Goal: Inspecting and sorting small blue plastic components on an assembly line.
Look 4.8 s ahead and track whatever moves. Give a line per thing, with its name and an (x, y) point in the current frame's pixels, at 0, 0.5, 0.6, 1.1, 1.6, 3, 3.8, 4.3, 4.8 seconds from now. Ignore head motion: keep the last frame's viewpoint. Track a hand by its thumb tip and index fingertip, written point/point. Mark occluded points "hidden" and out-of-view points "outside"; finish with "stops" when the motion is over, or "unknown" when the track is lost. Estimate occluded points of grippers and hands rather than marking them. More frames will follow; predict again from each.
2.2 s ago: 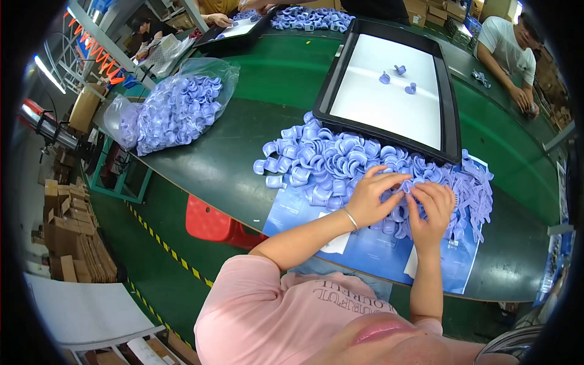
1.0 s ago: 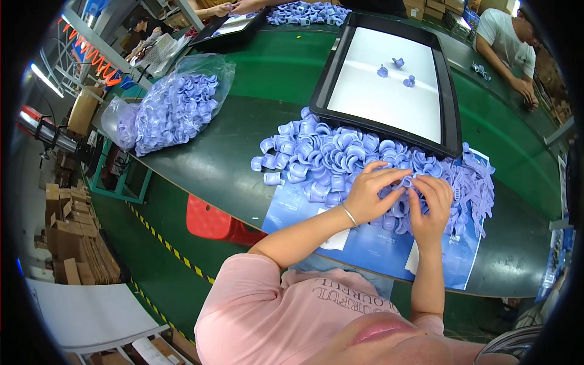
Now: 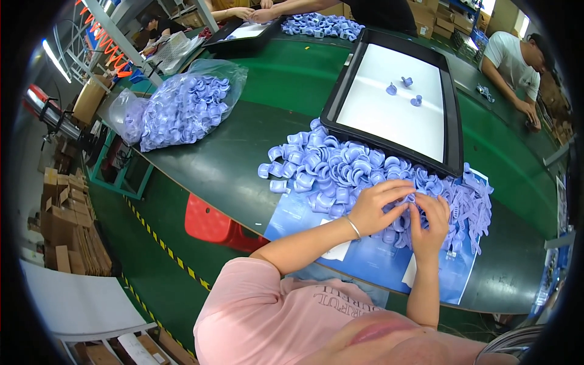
blue plastic ring with strap: (410, 198) (409, 200) (409, 201) (413, 214) (419, 210) (414, 211) (403, 210) stops
left hand: (404, 204)/(412, 189) (404, 207)/(411, 192) (405, 205)/(411, 190) (409, 216)/(416, 201) (407, 221)/(414, 220) (406, 213)/(417, 184) (401, 216)/(414, 182) (402, 214)/(409, 176) (400, 214)/(414, 180)
right hand: (413, 207)/(417, 200) (413, 207)/(417, 200) (414, 207)/(419, 198) (418, 209)/(421, 203) (428, 207)/(422, 202) (418, 206)/(422, 206) (412, 203)/(417, 202) stops

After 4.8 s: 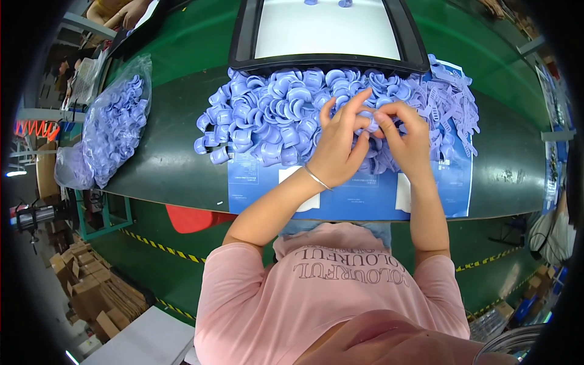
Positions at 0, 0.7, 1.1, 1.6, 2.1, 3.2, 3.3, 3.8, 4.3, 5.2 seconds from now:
blue plastic ring with strap: (371, 121) (375, 127) (384, 120) (358, 148) (347, 24) stops
left hand: (366, 136)/(368, 91) (375, 139)/(384, 107) (380, 137)/(370, 94) (338, 171)/(311, 100) (182, 95)/(172, 81) (183, 114)/(179, 105) (184, 113)/(180, 104) (184, 113)/(179, 103) (184, 109)/(180, 100) (270, 129)/(273, 116)
right hand: (377, 117)/(379, 115) (381, 120)/(383, 118) (388, 128)/(390, 127) (343, 136)/(347, 131) outside outside outside outside (221, 22)/(211, 18) (385, 144)/(381, 104)

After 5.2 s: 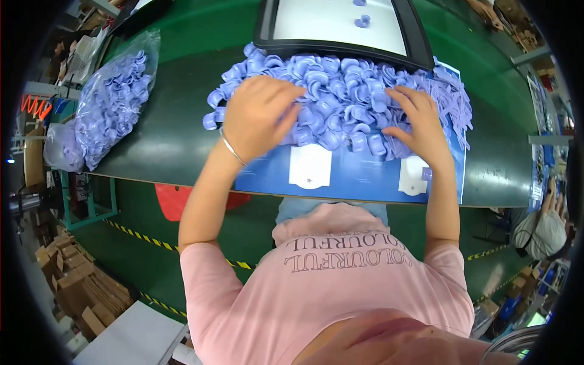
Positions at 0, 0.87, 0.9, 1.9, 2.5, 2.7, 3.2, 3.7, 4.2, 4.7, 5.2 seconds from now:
curved blue plastic shell: hidden (380, 85) (379, 84) (373, 101) (375, 100) (374, 101) (377, 100) (378, 95) (382, 101) (387, 106) (391, 112)
slotted lavender strap: hidden (396, 92) (396, 91) (377, 110) (380, 106) (380, 105) (381, 106) (380, 103) (386, 103) (392, 102) (397, 102)
left hand: (294, 107)/(301, 93) (373, 87)/(376, 72) (371, 86)/(376, 73) (371, 113)/(374, 96) (371, 106)/(376, 95) (370, 108)/(375, 97) (372, 109)/(378, 98) (373, 106)/(376, 101) (380, 111)/(378, 106) (384, 111)/(378, 98) (380, 117)/(391, 96)
right hand: (392, 132)/(392, 95) (406, 98)/(409, 96) (406, 95)/(409, 93) (382, 109)/(377, 115) (383, 107)/(379, 110) (383, 107)/(380, 110) (384, 108)/(380, 109) (384, 106)/(381, 108) (388, 104)/(389, 97) (381, 112)/(383, 106) (401, 101)/(402, 98)

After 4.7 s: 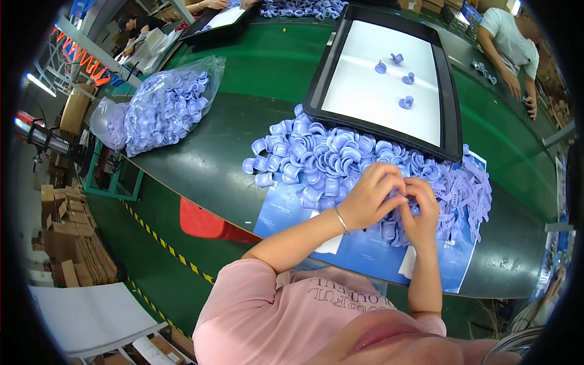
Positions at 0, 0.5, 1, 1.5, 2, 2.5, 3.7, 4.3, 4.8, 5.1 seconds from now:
curved blue plastic shell: (407, 192) (409, 198) (402, 198) (396, 188) (396, 186) (399, 188) (402, 194) (399, 196) (395, 188) (396, 195)
slotted lavender strap: (413, 189) (418, 189) (413, 188) (400, 184) (398, 183) (399, 184) (404, 194) (400, 195) (397, 190) (398, 196)
left hand: (402, 197)/(400, 184) (399, 201)/(413, 183) (399, 205)/(406, 188) (394, 199)/(400, 181) (394, 195)/(400, 178) (396, 195)/(402, 177) (397, 194)/(393, 170) (398, 202)/(401, 166) (388, 195)/(399, 165) (394, 203)/(407, 182)
right hand: (400, 196)/(403, 191) (422, 189)/(424, 186) (412, 191)/(418, 186) (403, 196)/(407, 188) (403, 196)/(407, 187) (407, 195)/(408, 184) (406, 200)/(407, 198) (407, 192)/(411, 191) stops

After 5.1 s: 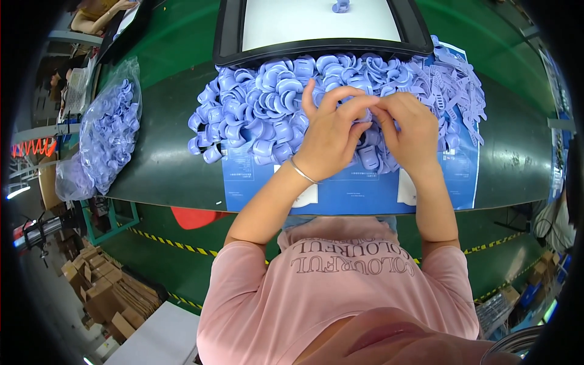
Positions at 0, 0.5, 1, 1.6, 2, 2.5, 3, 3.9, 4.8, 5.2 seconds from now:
curved blue plastic shell: (364, 114) (355, 110) (362, 120) outside stops
slotted lavender strap: (366, 114) (359, 114) (366, 118) outside stops
curved blue plastic shell: hidden hidden hidden hidden (351, 113) (346, 109) (340, 105) (355, 104) (356, 105) (365, 100)
slotted lavender strap: hidden hidden hidden hidden (413, 89) (416, 90) (358, 106) (362, 121) (368, 115) (368, 110)
left hand: (363, 124)/(368, 96) (365, 123)/(347, 82) (353, 113)/(331, 77) (331, 134)/(352, 125) (348, 116)/(352, 106) (352, 107)/(342, 86) (357, 114)/(352, 96) (356, 115)/(352, 101) (354, 116)/(352, 100) (356, 109)/(359, 102)
right hand: (378, 109)/(379, 106) (376, 116)/(376, 112) (378, 116)/(379, 116) (413, 98)/(413, 74) (418, 96)/(421, 82) (417, 89)/(411, 86) (376, 105)/(367, 88) (364, 116)/(363, 121) (372, 109)/(370, 114) (372, 112)/(372, 114)

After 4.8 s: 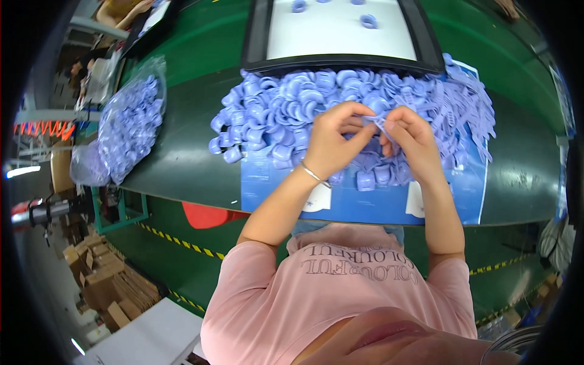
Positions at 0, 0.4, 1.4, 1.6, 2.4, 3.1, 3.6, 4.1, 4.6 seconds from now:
curved blue plastic shell: (373, 120) (381, 115) hidden hidden (387, 122) (384, 117) (386, 125) (390, 126) (376, 123)
slotted lavender strap: (383, 130) (384, 125) hidden hidden (393, 123) (388, 118) (389, 123) (391, 120) (380, 121)
left hand: (371, 129)/(370, 115) (373, 123)/(376, 116) (377, 126)/(375, 121) (386, 135)/(382, 127) (387, 133)/(387, 108) (377, 124)/(379, 107) (383, 129)/(385, 112) (385, 134)/(385, 125) (379, 136)/(378, 107)
right hand: (387, 124)/(386, 128) (387, 126)/(388, 129) (382, 132)/(384, 121) (384, 136)/(388, 132) (400, 123)/(400, 121) (384, 127)/(390, 105) (392, 125)/(394, 117) (399, 121)/(408, 112) (382, 128)/(381, 103)

